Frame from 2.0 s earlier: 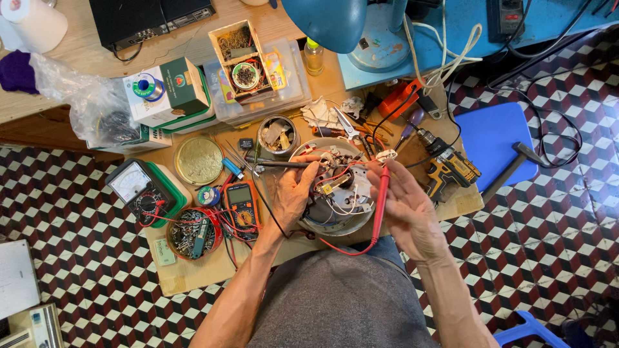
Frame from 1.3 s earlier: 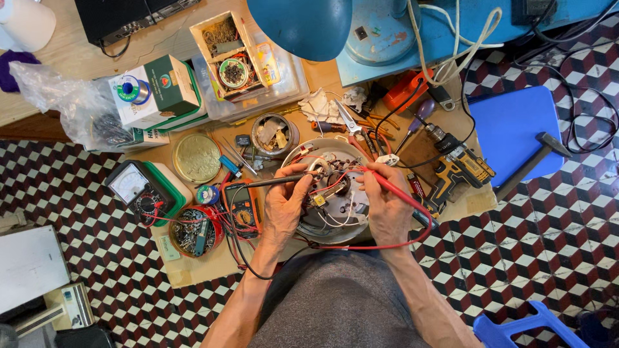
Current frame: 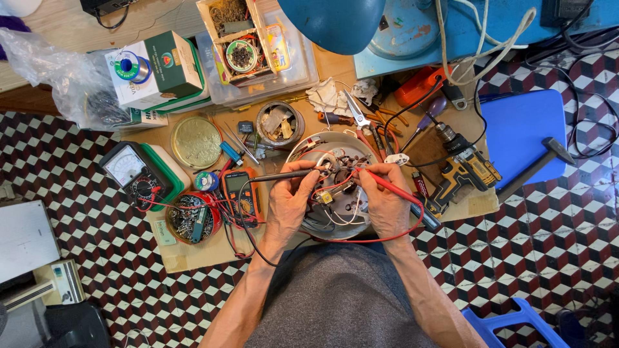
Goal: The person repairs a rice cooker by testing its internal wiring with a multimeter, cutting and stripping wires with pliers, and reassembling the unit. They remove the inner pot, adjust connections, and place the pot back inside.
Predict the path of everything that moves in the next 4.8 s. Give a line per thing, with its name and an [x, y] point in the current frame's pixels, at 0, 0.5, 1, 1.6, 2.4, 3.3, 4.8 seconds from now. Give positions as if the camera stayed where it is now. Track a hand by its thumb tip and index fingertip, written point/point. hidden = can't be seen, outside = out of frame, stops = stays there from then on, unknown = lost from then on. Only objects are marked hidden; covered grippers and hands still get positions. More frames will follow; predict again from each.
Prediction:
black multimeter probe: [283, 175] [287, 176] [289, 176] [290, 179] [306, 177] [265, 131] [222, 177]
red multimeter probe: [389, 186] [385, 182] [385, 181] [385, 180] [401, 164] [435, 213] [362, 240]
opened rice cooker with wiring: [333, 187] [333, 187] [333, 187] [333, 187] [333, 187] [345, 189] [319, 200]
left hand: [314, 175]/[313, 166] [318, 177]/[318, 169] [318, 178]/[319, 169] [318, 179]/[319, 170] [321, 184]/[316, 174] [281, 155]/[293, 151] [228, 176]/[240, 170]
right hand: [364, 174]/[367, 171] [359, 172]/[364, 170] [358, 171]/[362, 170] [358, 172]/[363, 171] [360, 168]/[366, 165] [393, 211]/[394, 197] [320, 254]/[319, 234]

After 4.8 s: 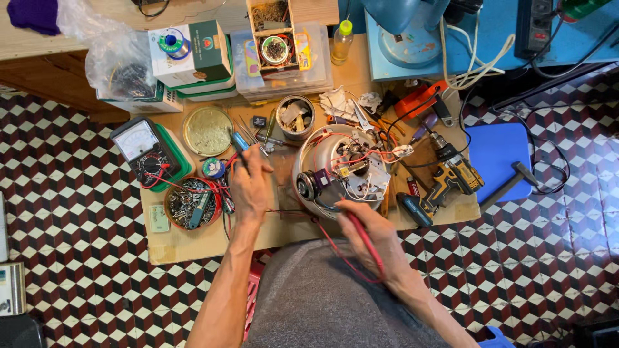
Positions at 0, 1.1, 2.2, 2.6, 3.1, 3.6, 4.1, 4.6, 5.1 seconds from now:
black multimeter probe: [242, 159] [274, 210] stops
red multimeter probe: [362, 232] [274, 182] stops
purple-handled screwdriver: [422, 130] [422, 130] [422, 130] [422, 130] [422, 130] [410, 128] [464, 108] [440, 124] [399, 134]
opened rice cooker with wiring: [342, 174] [354, 167] [358, 157] [358, 160] [343, 153] [342, 144] [338, 154] [341, 161] [336, 165]
left hand: [254, 153]/[261, 153] [367, 161]/[363, 150] [366, 154]/[360, 151] [366, 150]/[350, 138] [322, 167]/[306, 158] [324, 170]/[307, 160] [334, 166]/[320, 155] [339, 146]/[332, 142] [336, 154]/[329, 141]
right hand: [340, 222]/[340, 205] [385, 156]/[384, 150] [437, 131]/[429, 132] [460, 139]/[454, 137] [451, 114]/[448, 115] [417, 110]/[424, 115] [483, 106]/[481, 103] [452, 135]/[441, 123] [412, 144]/[403, 131]

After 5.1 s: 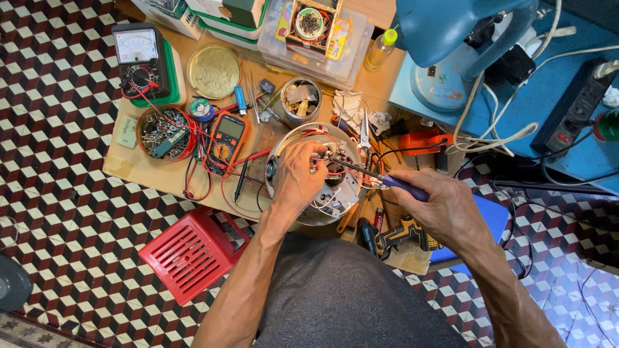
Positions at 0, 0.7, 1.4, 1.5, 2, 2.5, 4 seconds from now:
purple-handled screwdriver: [385, 180] [374, 178] [356, 160] [353, 158] [352, 156] [359, 158] [385, 162]
left hand: [321, 164]/[321, 148] [318, 163]/[328, 148] [324, 165]/[326, 153] [326, 162]/[327, 150] [326, 160]/[325, 151] [331, 166]/[325, 161] [329, 165]/[323, 164]
right hand: [393, 194]/[392, 177] [392, 194]/[388, 174] [394, 174]/[369, 149] [394, 172]/[376, 152] [395, 173]/[363, 146] [395, 174]/[374, 151] [394, 181]/[395, 163]

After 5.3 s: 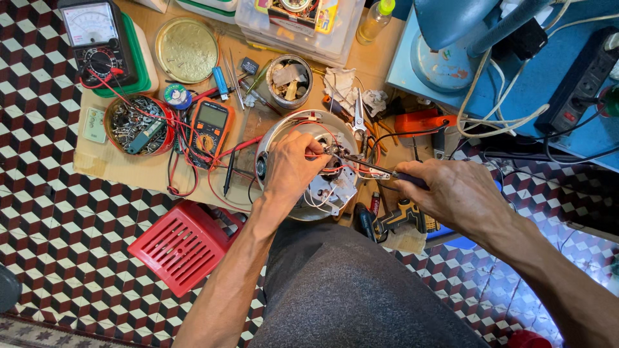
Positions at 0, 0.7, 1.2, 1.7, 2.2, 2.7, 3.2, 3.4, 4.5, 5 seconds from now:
purple-handled screwdriver: [395, 174] [395, 174] [430, 189] [386, 197] [377, 206] stops
opened rice cooker with wiring: [308, 165] [307, 165] [311, 163] [321, 170] [332, 176] [326, 175] [318, 173] [315, 172] [314, 167] [307, 166]
left hand: [328, 159]/[317, 153] [327, 158]/[316, 152] [324, 157]/[314, 149] [324, 151]/[315, 149] [319, 191]/[314, 183] [365, 177]/[368, 173] [352, 164]/[356, 173] [352, 164]/[356, 174] [346, 200]/[346, 183] [186, 191]/[193, 185]
right hand: [401, 188]/[400, 175] [401, 189]/[398, 171] [433, 202]/[436, 193] [385, 203]/[391, 197] [394, 169]/[381, 163] [411, 173]/[400, 171] [408, 172]/[397, 170] [407, 171]/[394, 168] [410, 169]/[392, 164] [409, 193]/[389, 190]

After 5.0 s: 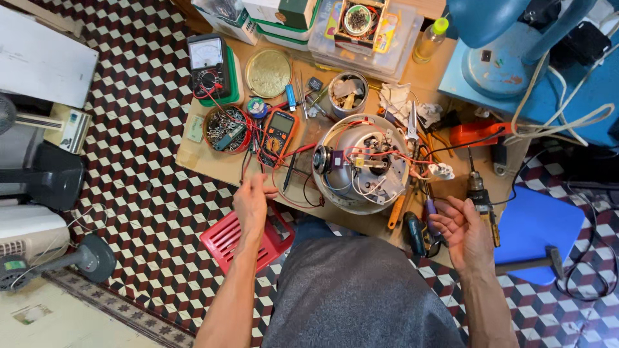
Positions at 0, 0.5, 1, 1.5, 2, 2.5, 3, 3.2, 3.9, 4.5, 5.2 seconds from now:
black multimeter probe: [289, 173] [289, 173] [300, 152] [277, 161] [258, 189] [270, 91] [369, 183] [350, 209] [357, 144] [374, 144] [368, 167]
red multimeter probe: [301, 150] [301, 150] [301, 150] [301, 150] [415, 230] [495, 251] [466, 235] [457, 244] [449, 230] [453, 237] [463, 229]
left hand: [260, 181]/[266, 179] [298, 179]/[291, 171] [300, 163]/[294, 155] [281, 163]/[275, 162] [272, 163]/[283, 130] [274, 116]/[287, 110] [368, 190]/[373, 180] [368, 185]/[381, 184] [376, 151]/[384, 147] [391, 146]/[390, 137] [387, 168]/[385, 155]
right hand: [470, 201]/[449, 199] [408, 260]/[398, 255] [364, 255]/[361, 251] [323, 218]/[318, 217] [395, 224]/[391, 211] [521, 245]/[525, 224] [491, 218]/[488, 195] [490, 216]/[479, 199] [456, 215]/[461, 199] [454, 208]/[449, 195] [445, 199]/[444, 191]

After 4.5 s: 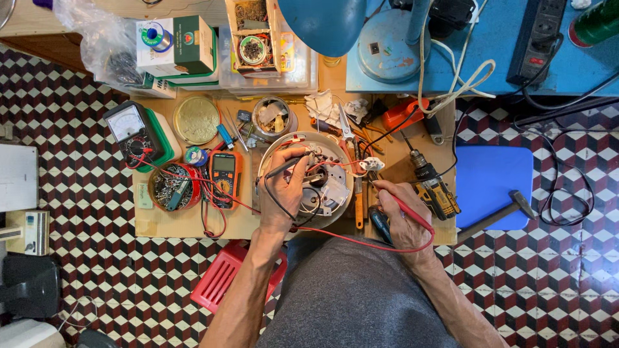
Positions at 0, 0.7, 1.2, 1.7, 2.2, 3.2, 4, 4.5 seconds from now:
black multimeter probe: [285, 166] [292, 188] [291, 192] [300, 189] [309, 177] [316, 166] stops
red multimeter probe: [409, 212] [401, 197] [376, 182] [371, 172] [415, 198] [423, 189] [416, 187] [416, 181]
left hand: [304, 160]/[301, 152] [311, 181]/[305, 169] [311, 182]/[304, 176] [318, 181]/[313, 172] [326, 172]/[323, 166] [331, 163]/[327, 157] stops
right hand: [385, 196]/[378, 184] [378, 187]/[376, 179] [347, 173]/[347, 165] [345, 166]/[344, 159] [395, 185]/[396, 175] [405, 173]/[408, 163] [389, 176]/[392, 169] [391, 170]/[391, 165]

